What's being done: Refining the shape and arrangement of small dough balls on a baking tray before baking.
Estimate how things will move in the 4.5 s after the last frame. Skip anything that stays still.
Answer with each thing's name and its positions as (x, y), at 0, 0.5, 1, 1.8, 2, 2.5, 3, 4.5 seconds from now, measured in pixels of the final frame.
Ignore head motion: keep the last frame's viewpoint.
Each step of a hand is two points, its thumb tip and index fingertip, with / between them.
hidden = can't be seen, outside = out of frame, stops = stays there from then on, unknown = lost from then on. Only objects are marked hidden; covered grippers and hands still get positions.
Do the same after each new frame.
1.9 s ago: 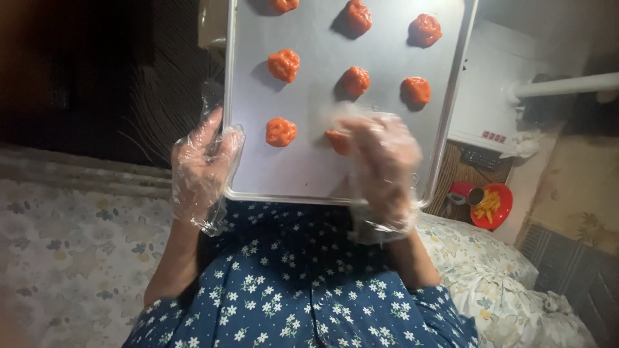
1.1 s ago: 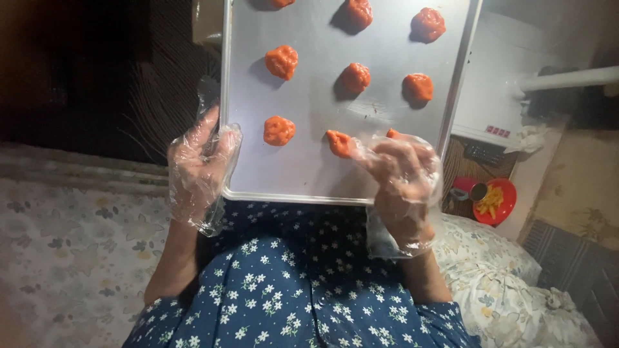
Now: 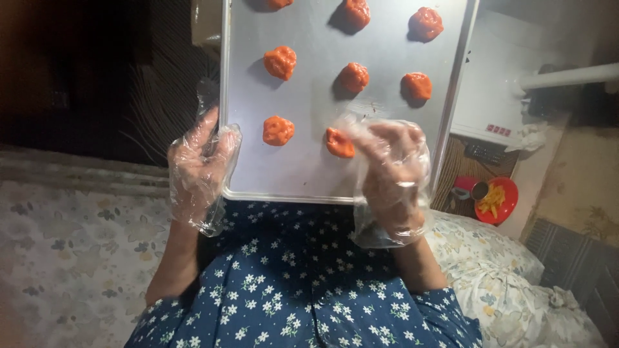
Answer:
right hand: (369, 145)/(341, 133) (333, 130)/(336, 136) (386, 152)/(351, 144) (392, 152)/(358, 153) (391, 153)/(356, 151) (367, 139)/(340, 147) (351, 134)/(345, 122) (385, 134)/(346, 136)

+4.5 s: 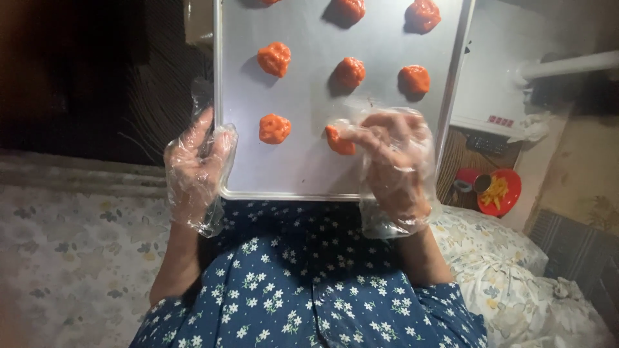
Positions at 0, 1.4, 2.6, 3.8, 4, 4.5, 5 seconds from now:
right hand: (382, 130)/(343, 133) (325, 129)/(335, 136) (377, 128)/(343, 133) (377, 141)/(348, 148) (380, 143)/(350, 153) (372, 144)/(343, 147) (356, 136)/(334, 141)

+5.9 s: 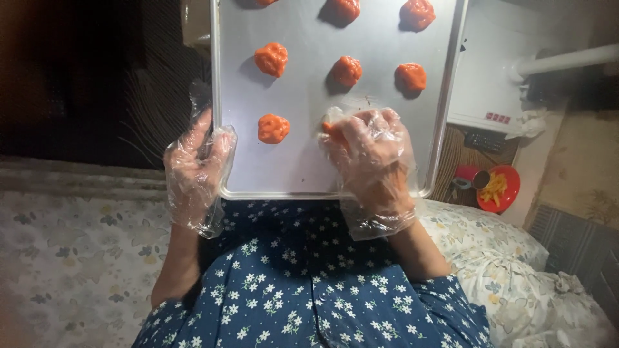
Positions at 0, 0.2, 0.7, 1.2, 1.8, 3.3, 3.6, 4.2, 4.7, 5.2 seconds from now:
right hand: (325, 135)/(334, 134) (321, 125)/(331, 134) (370, 125)/(340, 130) (360, 123)/(334, 131) (325, 128)/(329, 117) (346, 145)/(352, 137) (350, 150)/(356, 153) (359, 140)/(336, 139) (356, 125)/(329, 131) (321, 127)/(329, 127)

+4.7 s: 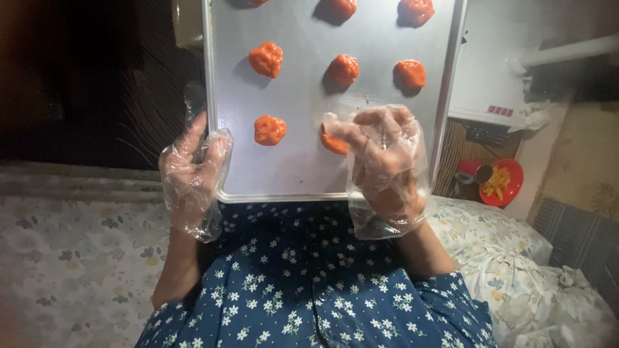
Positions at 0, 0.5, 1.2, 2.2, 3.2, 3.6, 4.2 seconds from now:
right hand: (353, 126)/(325, 132) (318, 128)/(326, 128) (377, 126)/(345, 133) (389, 158)/(360, 157) (355, 179)/(344, 144) (337, 166)/(335, 133) (318, 138)/(325, 128)

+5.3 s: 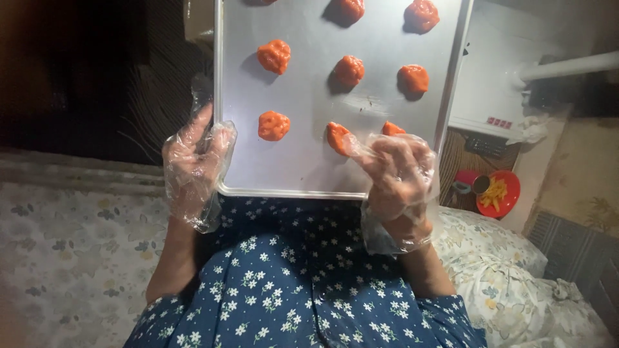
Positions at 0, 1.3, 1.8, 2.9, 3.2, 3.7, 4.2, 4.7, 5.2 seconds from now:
orange dough ball: (339, 138) (335, 141) (340, 136) (332, 127) (338, 137) stops
right hand: (378, 149)/(351, 151) (369, 142)/(330, 128) (369, 144)/(351, 146) (324, 127)/(343, 138) (352, 132)/(347, 126) (452, 53)/(464, 30) (406, 55)/(418, 17) (399, 50)/(440, 16) (405, 64)/(440, 16)

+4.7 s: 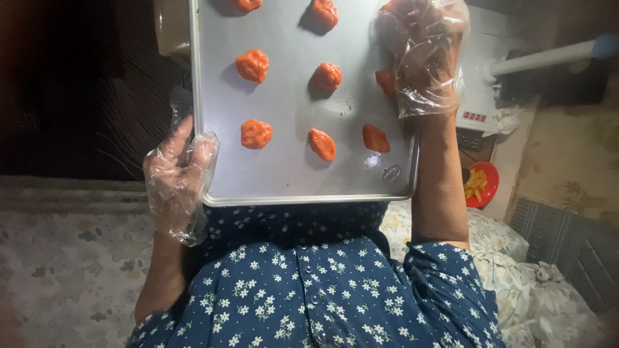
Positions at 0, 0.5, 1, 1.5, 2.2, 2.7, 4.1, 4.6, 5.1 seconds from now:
orange dough ball: (391, 14) (392, 13) hidden hidden (400, 18) (394, 21) (391, 34) (391, 34) (393, 23)
left hand: (204, 143)/(203, 119) (204, 143)/(200, 118) (212, 144)/(205, 117) (212, 144)/(203, 115) (210, 140)/(201, 113) (206, 141)/(198, 117) (401, 204)/(441, 211) (394, 236)/(425, 243) (384, 230)/(387, 234)
right hand: (373, 57)/(408, 24) (379, 71)/(408, 24) (391, 35)/(404, 15) (377, 61)/(380, 19) (408, 26)/(405, 8) (401, 42)/(402, 28) (485, 100)/(543, 48) (492, 118)/(523, 58) (404, 52)/(398, 21)

